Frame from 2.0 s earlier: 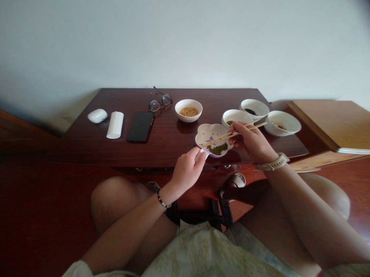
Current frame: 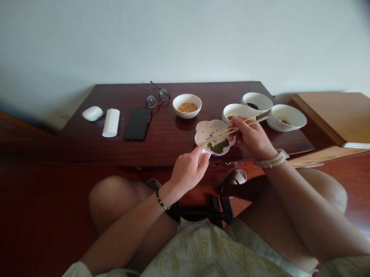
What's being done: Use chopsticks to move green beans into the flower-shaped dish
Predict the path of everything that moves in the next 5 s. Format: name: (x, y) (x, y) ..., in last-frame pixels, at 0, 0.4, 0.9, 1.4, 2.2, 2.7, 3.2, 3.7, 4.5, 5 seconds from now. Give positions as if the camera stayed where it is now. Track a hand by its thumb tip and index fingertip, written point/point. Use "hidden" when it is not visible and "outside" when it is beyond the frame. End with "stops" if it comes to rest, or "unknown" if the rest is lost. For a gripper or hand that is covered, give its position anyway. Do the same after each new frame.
flower-shaped dish with cartoon print: (214, 137) (214, 137) (214, 137) (214, 135) (213, 132) (213, 132) (210, 131) (207, 129) (214, 128) (215, 126)
pair of wooden chopsticks: (234, 129) (234, 128) (234, 128) (235, 128) (237, 131) (236, 131) (236, 132) (233, 129) (244, 130) (243, 131)
left hand: (207, 155)/(205, 159) (208, 155)/(204, 160) (207, 154)/(204, 160) (207, 151)/(204, 158) (206, 148)/(202, 160) (206, 145)/(202, 158) (206, 143)/(204, 155) (201, 138)/(201, 152) (207, 142)/(202, 152) (207, 141)/(202, 153)
right hand: (233, 117)/(231, 129) (232, 117)/(230, 128) (233, 117)/(231, 128) (236, 115)/(234, 128) (244, 116)/(240, 130) (245, 117)/(239, 130) (244, 116)/(237, 130) (239, 121)/(233, 131) (254, 115)/(240, 129) (256, 116)/(244, 129)

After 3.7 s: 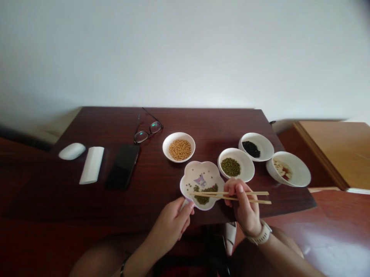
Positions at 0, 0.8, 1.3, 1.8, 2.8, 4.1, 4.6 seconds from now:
flower-shaped dish with cartoon print: (201, 184) (208, 196) (209, 195) (207, 187) (207, 184) (208, 181) (205, 179)
pair of wooden chopsticks: (231, 196) (243, 209) (243, 211) (259, 206) (268, 204) (267, 193) (281, 190)
left hand: (193, 201)/(193, 216) (199, 214)/(193, 220) (199, 216)/(193, 223) (197, 210)/(194, 218) (203, 208)/(199, 218) (204, 206)/(202, 215) (201, 203)/(199, 211)
right hand: (238, 186)/(231, 198) (256, 200)/(238, 201) (259, 202)/(244, 205) (267, 194)/(256, 200) (277, 191)/(264, 198) (277, 181)/(267, 189) (295, 179)/(287, 187)

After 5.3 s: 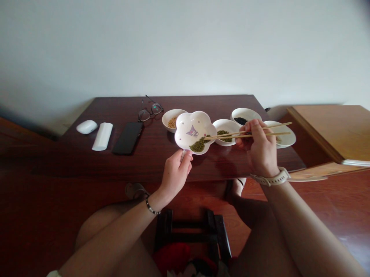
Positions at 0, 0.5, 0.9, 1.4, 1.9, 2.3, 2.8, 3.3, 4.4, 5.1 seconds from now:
pair of wooden chopsticks: (248, 133) (244, 135) (246, 134) (235, 138) (237, 137) (239, 140) (235, 140) (230, 141) (236, 140) (237, 138)
right hand: (253, 119)/(248, 132) (245, 120)/(238, 135) (252, 119)/(247, 133) (236, 125)/(234, 136) (242, 123)/(241, 135) (239, 126)/(235, 139) (238, 125)/(235, 138) (233, 128)/(231, 139) (236, 127)/(233, 140) (242, 124)/(240, 137)

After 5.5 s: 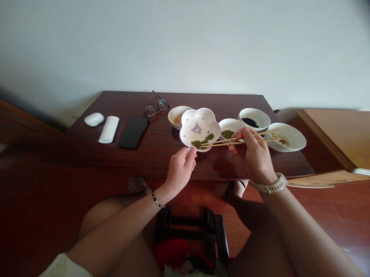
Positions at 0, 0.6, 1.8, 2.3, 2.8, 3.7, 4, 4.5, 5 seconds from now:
pair of wooden chopsticks: (239, 140) (241, 139) (240, 140) (243, 138) (281, 132) (241, 140) (243, 139) (237, 140) (248, 139)
right hand: (243, 127)/(240, 139) (247, 126)/(243, 138) (245, 126)/(240, 138) (251, 125)/(247, 137) (290, 121)/(286, 131) (245, 126)/(242, 138) (249, 124)/(245, 137) (241, 128)/(238, 139) (249, 126)/(246, 138)

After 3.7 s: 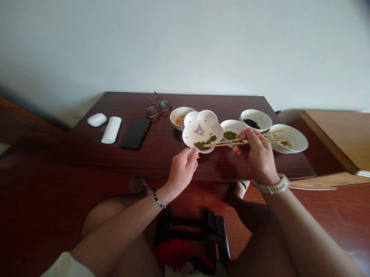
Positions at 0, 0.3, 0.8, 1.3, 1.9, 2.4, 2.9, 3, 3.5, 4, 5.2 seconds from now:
pair of wooden chopsticks: (243, 141) (245, 140) (239, 141) (250, 141) (242, 141) (246, 139) (286, 134) (278, 135) (247, 141) (245, 140) (265, 134)
right hand: (247, 127)/(244, 140) (251, 126)/(247, 138) (243, 129)/(240, 140) (251, 127)/(248, 139) (245, 128)/(241, 139) (253, 125)/(250, 137) (296, 123)/(289, 131) (286, 123)/(281, 134) (248, 128)/(243, 141) (251, 127)/(246, 138) (274, 121)/(271, 131)

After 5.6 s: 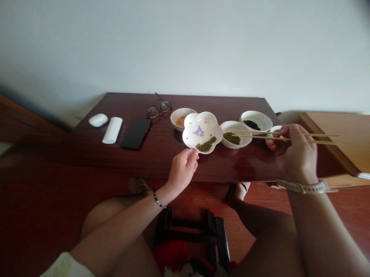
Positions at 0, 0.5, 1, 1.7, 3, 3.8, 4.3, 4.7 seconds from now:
flower-shaped dish with cartoon print: (202, 132) (203, 133) (202, 132) (203, 132) (203, 134) (203, 135) (201, 141) (201, 148)
pair of wooden chopsticks: (282, 137) (248, 143) (244, 142) (293, 135) (241, 143) (277, 134) (253, 136) (229, 138)
left hand: (198, 150)/(197, 161) (199, 151)/(198, 162) (198, 150)/(197, 162) (199, 151)/(198, 162) (199, 152)/(198, 162) (198, 152)/(196, 163) (195, 155)/(192, 168) (193, 160)/(192, 174)
right hand: (290, 124)/(284, 134) (249, 131)/(244, 143) (250, 128)/(245, 140) (300, 126)/(294, 133) (245, 129)/(242, 141) (287, 122)/(287, 133) unknown

